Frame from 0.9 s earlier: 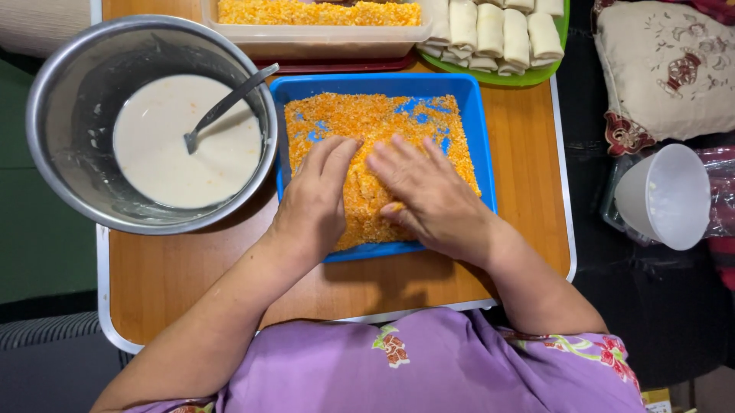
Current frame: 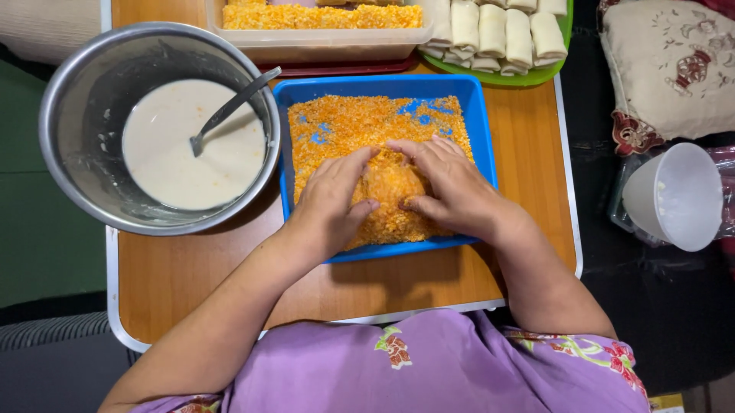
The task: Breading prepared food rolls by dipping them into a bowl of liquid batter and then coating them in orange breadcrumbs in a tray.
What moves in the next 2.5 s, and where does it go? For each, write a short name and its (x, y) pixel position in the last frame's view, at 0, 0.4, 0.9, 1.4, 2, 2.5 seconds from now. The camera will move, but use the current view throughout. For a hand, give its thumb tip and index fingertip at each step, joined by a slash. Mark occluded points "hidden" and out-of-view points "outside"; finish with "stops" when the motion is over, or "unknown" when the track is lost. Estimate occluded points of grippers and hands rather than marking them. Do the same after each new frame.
breadcrumb-coated food roll: (389, 184) (389, 185) (386, 184) (373, 185) (389, 176) (387, 175)
left hand: (375, 207)/(373, 149) (380, 208)/(374, 149) (381, 202)/(376, 148) (386, 204)/(370, 142) (375, 197)/(378, 166) (372, 195)/(373, 146)
right hand: (408, 204)/(390, 142) (403, 204)/(389, 164) (391, 202)/(381, 170) (384, 200)/(367, 170) (424, 149)/(420, 139) (422, 152)/(435, 149)

